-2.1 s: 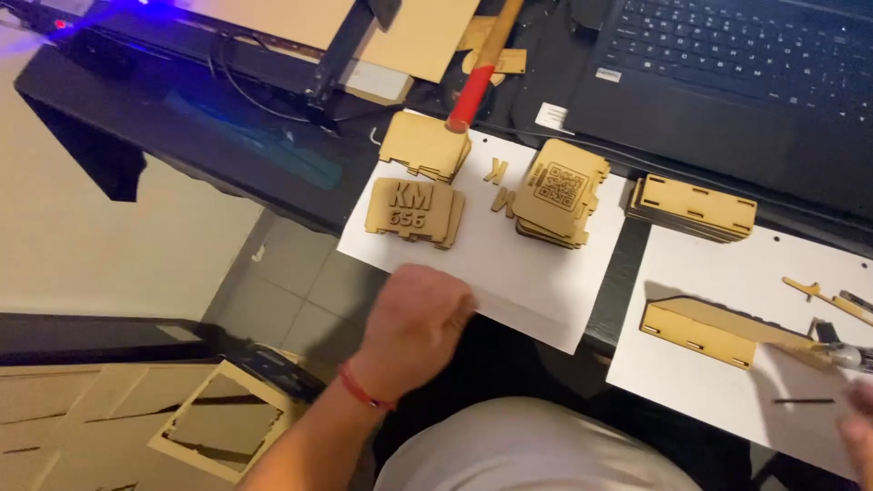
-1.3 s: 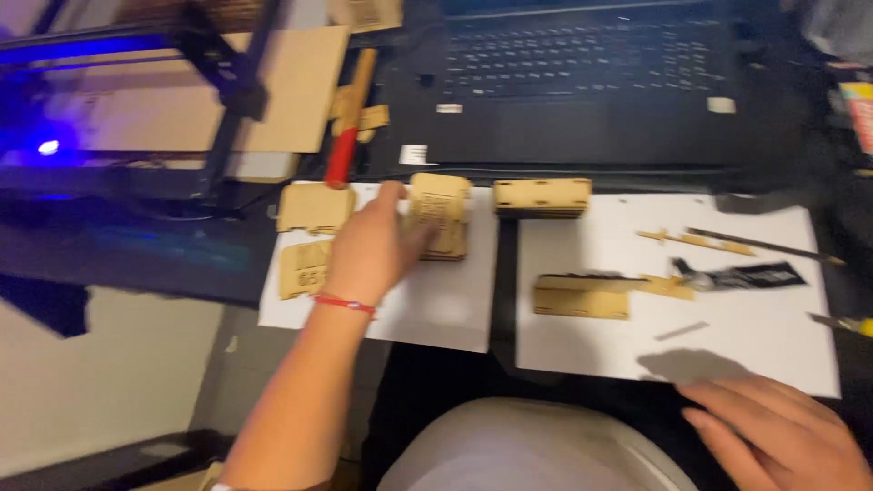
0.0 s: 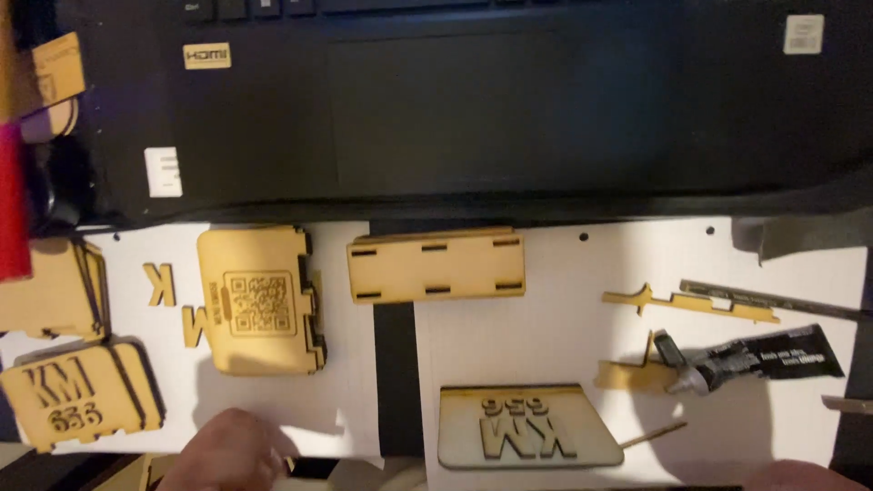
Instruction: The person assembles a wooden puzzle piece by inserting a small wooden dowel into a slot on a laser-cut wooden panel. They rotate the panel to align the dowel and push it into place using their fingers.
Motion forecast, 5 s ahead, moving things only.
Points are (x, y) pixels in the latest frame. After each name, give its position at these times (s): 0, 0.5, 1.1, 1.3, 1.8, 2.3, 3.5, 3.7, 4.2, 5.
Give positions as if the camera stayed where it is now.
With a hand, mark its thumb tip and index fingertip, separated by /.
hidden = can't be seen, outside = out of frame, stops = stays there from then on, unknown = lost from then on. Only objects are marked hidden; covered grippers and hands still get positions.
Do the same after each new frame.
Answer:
wooden panel with QR code: hidden hidden outside (489, 484) outside outside outside outside outside outside
small thin wooden stick: (653, 435) (653, 435) (653, 435) (653, 435) (653, 435) (653, 435) (653, 435) (653, 435) (681, 432) (674, 387)
slotted wooden base with upright panel: (525, 426) (525, 426) (525, 426) (525, 426) (525, 426) (525, 426) (525, 426) (525, 426) (521, 404) (498, 397)

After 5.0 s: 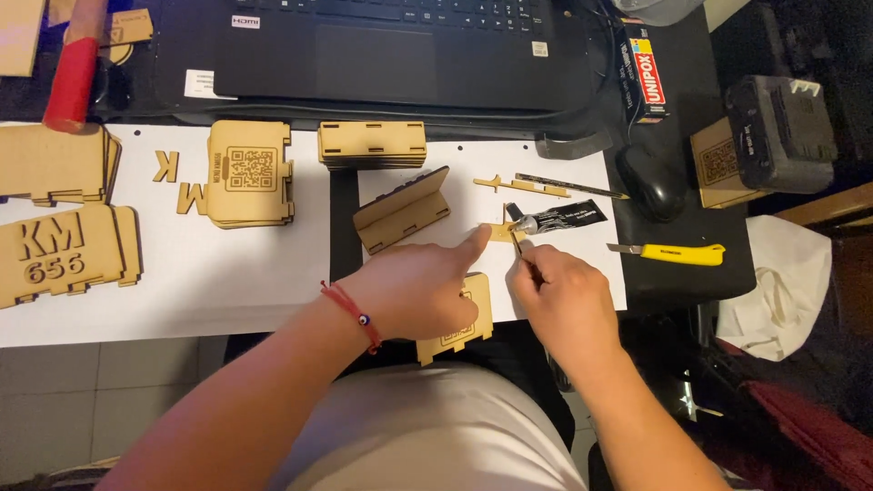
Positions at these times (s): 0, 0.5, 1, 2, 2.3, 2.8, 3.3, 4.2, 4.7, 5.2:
wooden panel with QR code: (457, 321) (456, 319) (455, 319) (469, 297) (478, 317) (481, 330) (479, 333) (487, 339) (491, 338) (495, 333)
small thin wooden stick: (518, 247) (511, 247) (524, 242) (587, 300) (573, 302) (581, 301) (586, 321) (577, 327) (608, 296) (558, 349)
left hand: (462, 310)/(477, 234) (459, 306)/(478, 230) (455, 305)/(478, 224) (452, 298)/(477, 228) (451, 322)/(477, 236) (450, 334)/(480, 247) (447, 336)/(478, 251) (453, 346)/(488, 257) (458, 341)/(489, 256) (463, 337)/(496, 253)
right hand: (529, 261)/(525, 261) (521, 265)/(514, 263) (543, 255)/(528, 257) (611, 322)/(607, 324) (604, 326)/(600, 326) (613, 321)/(608, 327) (612, 339)/(603, 336) (615, 338)/(603, 337) (636, 318)/(622, 314) (588, 364)/(575, 364)

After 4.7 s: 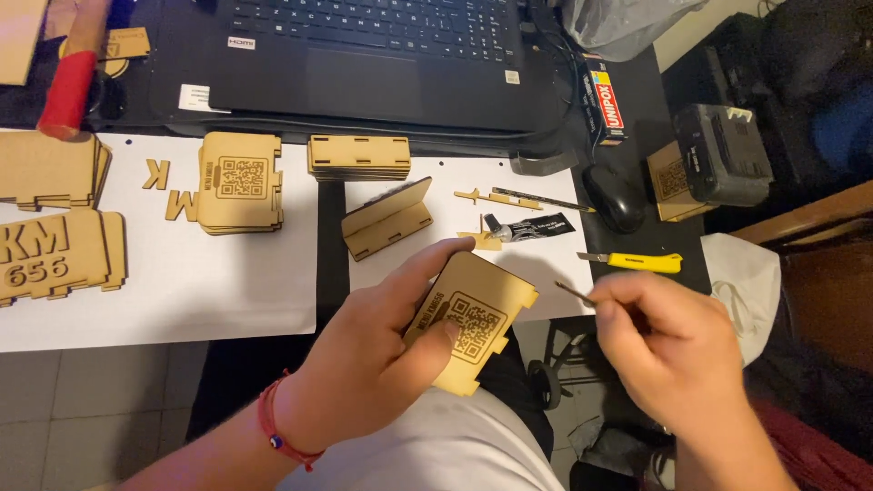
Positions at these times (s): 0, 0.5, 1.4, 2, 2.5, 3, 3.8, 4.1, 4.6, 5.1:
wooden panel with QR code: (471, 325) (475, 319) (474, 323) (474, 320) (478, 315) (480, 315) (469, 296) (467, 297) (474, 296) (475, 297)
small thin wooden stick: (577, 295) (532, 347) (535, 351) (540, 366) (553, 365) (539, 347) (515, 372) (508, 373) (512, 368) (511, 377)
left hand: (440, 328)/(468, 250) (445, 323)/(474, 246) (443, 329)/(474, 250) (445, 324)/(475, 248) (452, 317)/(477, 244) (463, 308)/(486, 245) (441, 299)/(465, 221) stops
right hand: (601, 309)/(589, 307) (560, 354)/(549, 355) (564, 361)/(545, 358) (569, 366)/(550, 366) (579, 366)/(561, 362) (559, 338)/(555, 336) (542, 377)/(524, 373) (536, 377)/(522, 372) (542, 378)/(524, 373) (540, 383)/(521, 374)

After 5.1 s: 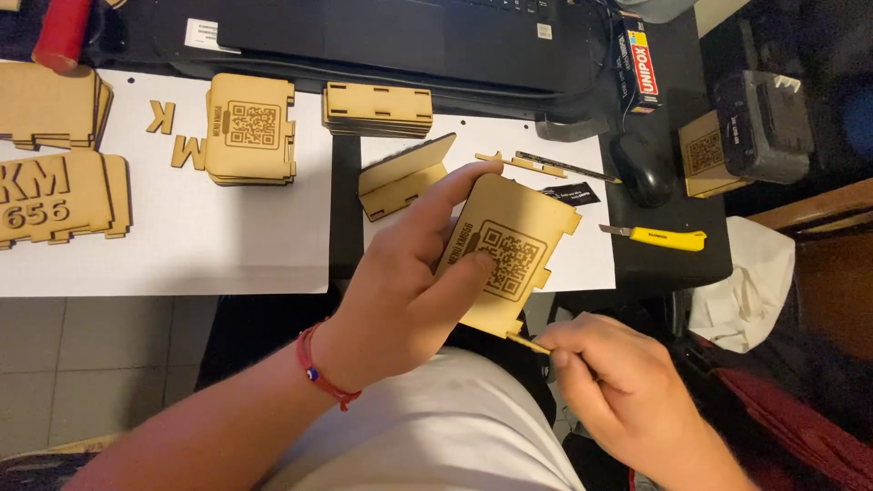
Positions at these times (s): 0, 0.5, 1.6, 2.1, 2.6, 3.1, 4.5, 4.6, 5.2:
wooden panel with QR code: (507, 258) (503, 260) (502, 260) (503, 261) (497, 258) (499, 265) (509, 285) (509, 286) (525, 292)
small thin wooden stick: (532, 345) (535, 336) (530, 352) (544, 346) (573, 342) (546, 326) (535, 329) (540, 320) (552, 329)
left hand: (478, 258)/(504, 179) (478, 258)/(501, 179) (475, 259)/(501, 183) (476, 261)/(500, 185) (471, 259)/(497, 184) (470, 263)/(495, 184) (493, 272)/(527, 235) (494, 271)/(528, 239) (510, 284)/(550, 253)
right hand: (563, 352)/(543, 343) (567, 346)/(547, 342) (565, 359)/(543, 350) (578, 356)/(557, 347) (606, 356)/(584, 344) (583, 345)/(564, 327) (559, 342)/(537, 335) (560, 334)/(544, 325) (564, 344)/(562, 335)

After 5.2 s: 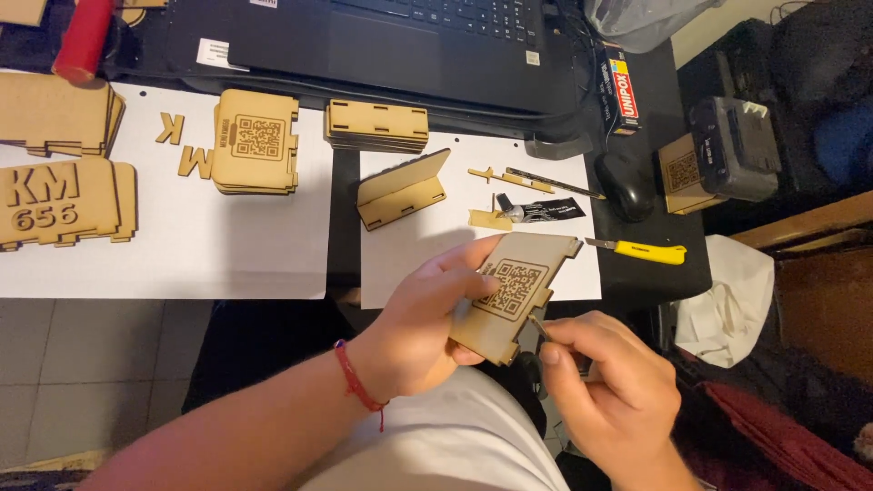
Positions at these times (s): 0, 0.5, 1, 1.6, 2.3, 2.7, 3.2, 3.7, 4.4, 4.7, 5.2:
wooden panel with QR code: (516, 295) (544, 312) (551, 320) (557, 323) (566, 338) (565, 338) (556, 331) (551, 338) (412, 265) (424, 268) (465, 236)
small thin wooden stick: (540, 329) (570, 348) (582, 354) (569, 385) (582, 395) (593, 384) (632, 377) (611, 352) (581, 281) (530, 251) (513, 230)
left hand: (501, 286)/(539, 258) (524, 307)/(577, 283) (529, 314)/(586, 292) (541, 318)/(591, 299) (554, 327)/(606, 306) (552, 331)/(604, 310) (542, 326)/(592, 292) (535, 329)/(587, 290) (406, 266)/(424, 211) (410, 258)/(415, 209) (449, 228)/(465, 209)
right hand: (552, 343)/(550, 335) (575, 352)/(587, 353) (588, 368)/(597, 363) (581, 388)/(587, 386) (595, 406)/(596, 400) (602, 395)/(607, 398) (639, 385)/(650, 392) (637, 375)/(634, 361) (605, 302)/(594, 291) (548, 271)/(542, 251) (523, 246)/(519, 234)

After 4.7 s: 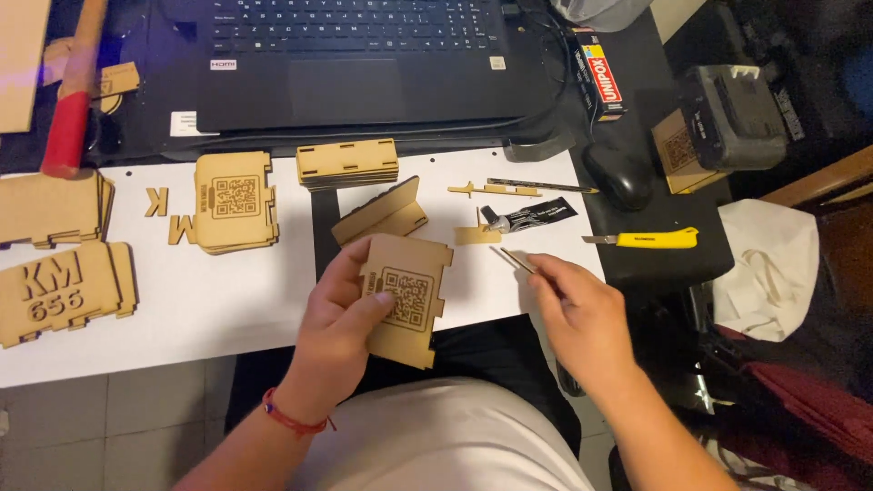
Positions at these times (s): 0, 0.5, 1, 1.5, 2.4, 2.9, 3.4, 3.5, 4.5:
wooden panel with QR code: (405, 300) (447, 258) (449, 250) (446, 248) (446, 246) (444, 247) (440, 245) (439, 246) (504, 341)
small thin wooden stick: (518, 262) (499, 242) (489, 241) (481, 243) (484, 239) (482, 238) (494, 253) (514, 264) (563, 338)
left hand: (387, 294)/(389, 242) (427, 253)/(445, 229) (428, 249)/(441, 234) (427, 247)/(438, 236) (427, 248)/(439, 234) (426, 248)/(435, 230) (421, 250)/(424, 228) (421, 251)/(424, 227) (482, 328)/(517, 305)
right hand: (540, 280)/(531, 259) (511, 257)/(505, 244) (501, 260)/(498, 255) (493, 261)/(492, 264) (498, 266)/(495, 261) (494, 266)/(492, 268) (522, 266)/(507, 261) (537, 276)/(524, 273) (594, 350)/(579, 353)

